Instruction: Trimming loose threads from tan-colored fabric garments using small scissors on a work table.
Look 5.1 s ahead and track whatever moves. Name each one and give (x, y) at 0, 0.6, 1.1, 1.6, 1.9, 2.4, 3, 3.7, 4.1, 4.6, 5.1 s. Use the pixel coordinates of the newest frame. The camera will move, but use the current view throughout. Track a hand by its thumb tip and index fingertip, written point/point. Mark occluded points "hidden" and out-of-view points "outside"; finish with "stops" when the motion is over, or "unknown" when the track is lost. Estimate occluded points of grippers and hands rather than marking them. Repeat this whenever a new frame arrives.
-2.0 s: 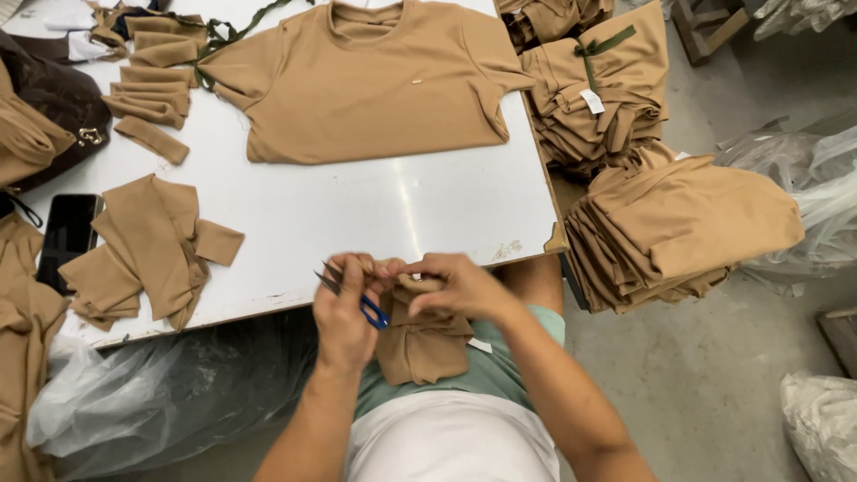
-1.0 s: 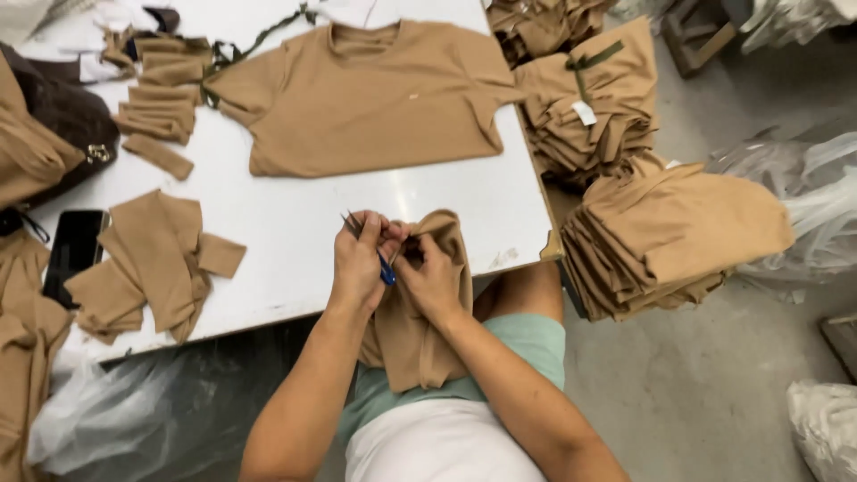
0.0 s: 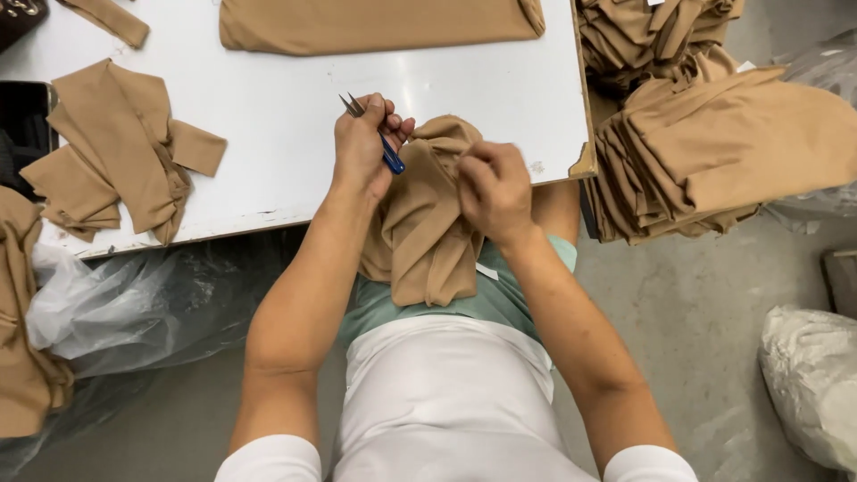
tan fabric garment: (426, 221) (423, 231) (417, 230) (421, 234) (425, 241) (436, 230) (442, 240) (448, 240) (439, 237) (438, 236) (406, 206)
blue-handled thread snips: (376, 138) (380, 137) (371, 132) hidden hidden hidden (446, 156) (435, 173) (405, 171) (347, 135) (172, 80)
left hand: (374, 97)/(387, 104) (380, 93)/(389, 98) (376, 83)/(388, 97) (393, 109)/(399, 120) (397, 153)/(410, 149) (383, 130)/(379, 126) (490, 165)/(474, 162) (474, 157)/(474, 160) (425, 107)/(427, 123) (364, 75)/(361, 93) (139, 5)/(134, 30)
right hand: (459, 164)/(459, 165) (414, 175)/(427, 149) (438, 153)/(438, 156) (468, 165)/(465, 171) (446, 175)/(452, 182) (503, 126)/(496, 146) (514, 143)/(501, 168) (509, 154)/(498, 177) (489, 166)/(487, 162) (498, 175)/(493, 189) (521, 152)/(518, 155)

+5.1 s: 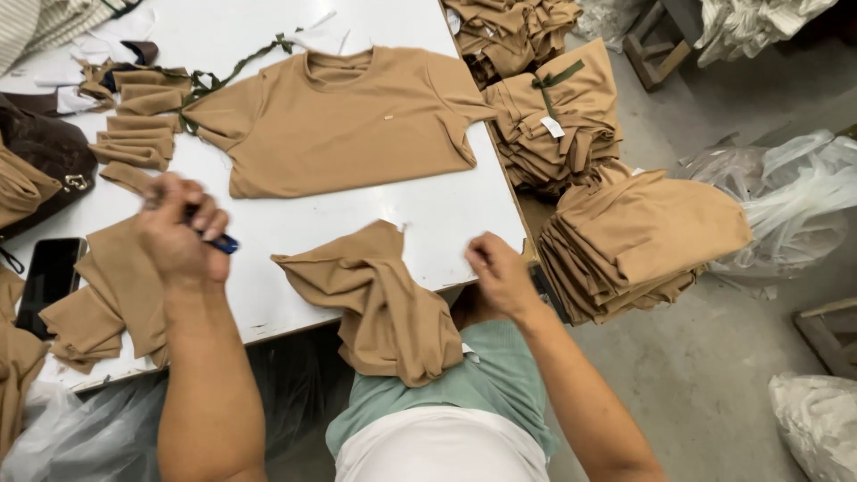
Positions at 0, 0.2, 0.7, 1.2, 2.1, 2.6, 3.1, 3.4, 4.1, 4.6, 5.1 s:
tan fabric garment: (382, 305) (385, 314) (381, 325) (399, 321) (420, 327) (411, 314) (415, 320) (412, 321) (422, 329) (406, 329) (403, 322)
blue-handled thread snips: (198, 225) (257, 240) (241, 270) (73, 362) hidden hidden hidden hidden hidden hidden hidden
left hand: (182, 179)/(177, 195) (254, 187)/(259, 200) (239, 221)/(250, 234) outside/(3, 353) (403, 283)/(413, 297) (376, 258)/(384, 261) (392, 272)/(396, 277) (379, 274)/(385, 281) (411, 273)/(411, 268) (398, 273)/(395, 272) (373, 276)/(375, 274)
right hand: (470, 252)/(469, 255) (364, 282)/(377, 222) (346, 287)/(349, 273) (452, 231)/(457, 245) (426, 289)/(416, 260) (445, 280)/(432, 247) (437, 268)/(436, 262) (444, 271)/(433, 260) (425, 280)/(420, 272) (418, 286)/(413, 278) (428, 268)/(425, 263)

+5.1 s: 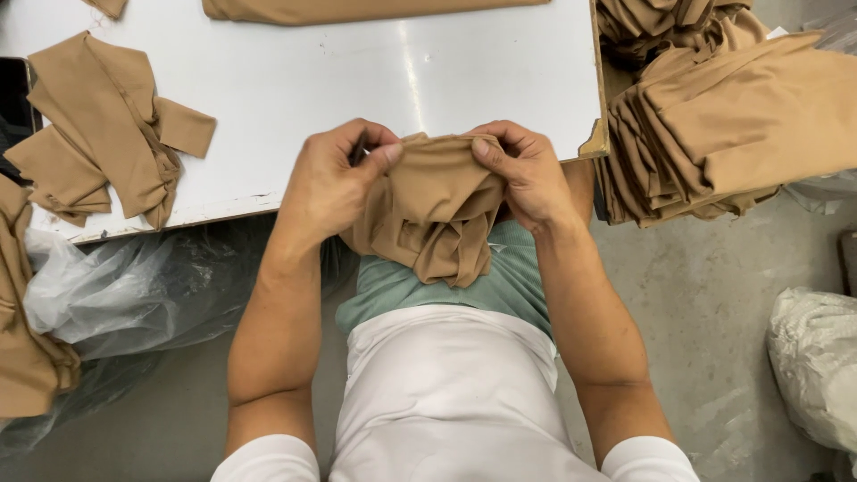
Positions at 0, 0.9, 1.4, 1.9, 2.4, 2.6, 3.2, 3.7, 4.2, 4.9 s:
tan fabric garment: (431, 208) (436, 213) (444, 224) (439, 222) (443, 227) (446, 230) (437, 227) (437, 224) (430, 209) (431, 210)
left hand: (398, 148)/(401, 146) (420, 148)/(420, 131) (431, 144)/(431, 146) (411, 129)/(413, 135) (431, 148)/(423, 150) (425, 149)/(425, 154) (428, 150)/(424, 150) (393, 145)/(408, 151) (408, 169)/(412, 169) (414, 168)/(418, 171)
right hand: (472, 143)/(467, 136) (471, 149)/(455, 143) (441, 166)/(446, 141) (435, 164)/(432, 158) (427, 165)/(425, 159) (428, 169)/(427, 163) (427, 168)/(427, 165) (433, 169)/(432, 163) (435, 164)/(434, 156) (434, 170)/(428, 157)

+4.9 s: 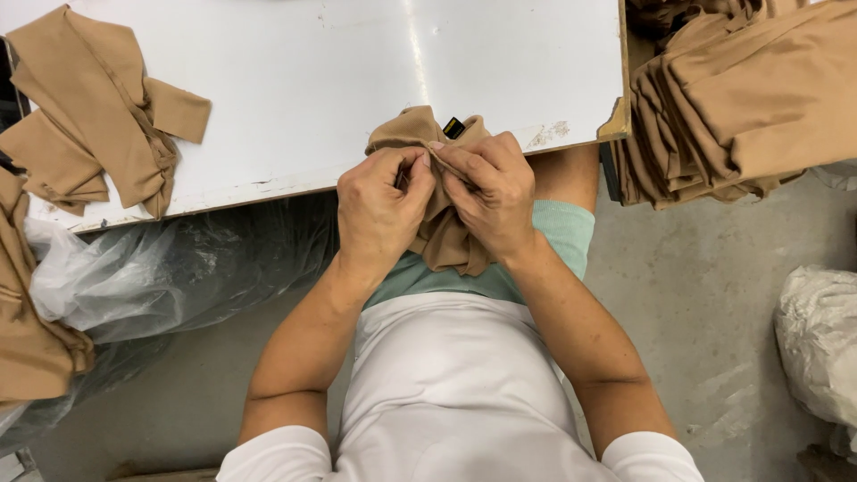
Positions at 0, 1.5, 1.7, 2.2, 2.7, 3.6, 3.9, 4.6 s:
tan fabric garment: (438, 201) (432, 214) (429, 217) (430, 210) (441, 217) (426, 208) (401, 301) (449, 203)
blue-handled thread snips: hidden hidden hidden hidden hidden (295, 163) (216, 271) hidden
left hand: (420, 157)/(424, 160) (422, 141)/(411, 146) (411, 139)/(405, 146) (406, 136)/(400, 124) (422, 142)/(416, 142) (350, 141)/(351, 152) (307, 240)/(298, 233) (329, 149)/(329, 108)
right hand: (441, 158)/(435, 145) (423, 152)/(430, 147) (413, 157)/(428, 148) (432, 142)/(429, 135) (425, 152)/(422, 144) (495, 139)/(486, 123) (484, 208)/(469, 181) (503, 117)/(487, 117)

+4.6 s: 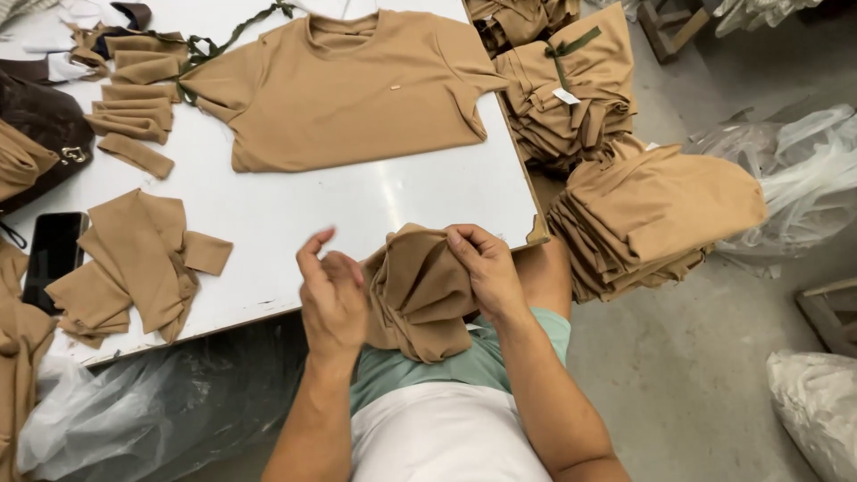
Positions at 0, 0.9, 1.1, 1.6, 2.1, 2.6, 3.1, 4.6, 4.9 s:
tan fabric garment: (418, 295) (384, 276) (388, 277) (386, 275) (380, 277) (380, 280) (380, 276) (430, 311) (432, 311)
blue-handled thread snips: hidden hidden (435, 267) (438, 267) (430, 266) (430, 266) (426, 270) (409, 268) (409, 269)
left hand: (330, 257)/(329, 234) (435, 269)/(428, 236) (440, 270)/(429, 236) (443, 272)/(431, 240) (437, 270)/(424, 235) (433, 272)/(424, 242) (435, 267)/(421, 236) (425, 257)/(430, 233) (421, 256)/(424, 236)
right hand: (447, 231)/(437, 232) (449, 247)/(436, 237) (456, 246)/(437, 237) (450, 267)/(435, 246) (445, 267)/(430, 248) (442, 268)/(430, 252) (436, 265)/(430, 255) (435, 264)/(434, 253) (431, 254)/(426, 249)

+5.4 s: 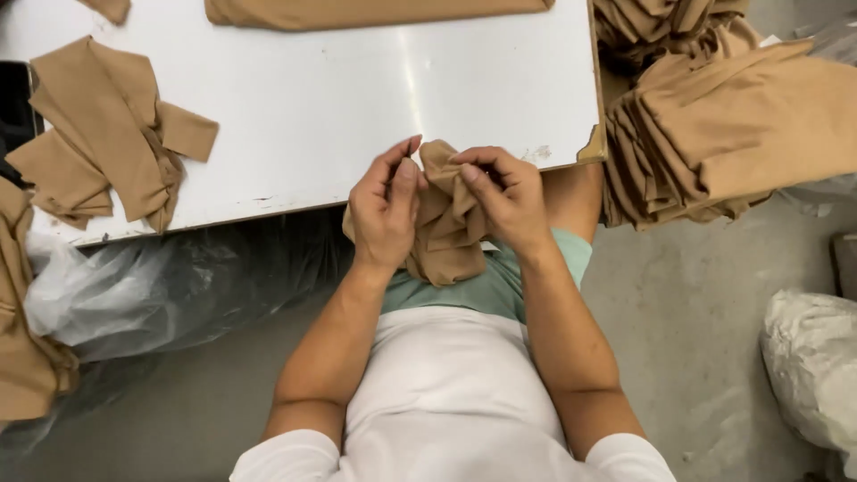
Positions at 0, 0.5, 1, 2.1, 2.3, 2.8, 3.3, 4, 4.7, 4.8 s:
tan fabric garment: (442, 225) (445, 229) (446, 235) (450, 242) (455, 246) (422, 253) (444, 276) (441, 279) (406, 263) (412, 264)
blue-handled thread snips: hidden hidden hidden (379, 239) (354, 231) (316, 256) (320, 262) (310, 303) (290, 293) (268, 287)
left hand: (407, 163)/(418, 145) (451, 158)/(450, 139) (428, 161)/(417, 167) (381, 195)/(399, 215) (352, 175)/(363, 205) (321, 202)/(335, 235) (341, 216)/(365, 244) (334, 262)/(357, 284) (320, 251)/(343, 267) (297, 245)/(319, 270)
right hand: (465, 165)/(455, 157) (459, 165)/(452, 154) (435, 187)/(442, 152) (450, 190)/(415, 178) (471, 173)/(445, 212) (440, 252)/(469, 245) (399, 248)/(378, 226) (429, 321)/(385, 327) (429, 291)/(428, 291) (436, 260)/(437, 262)

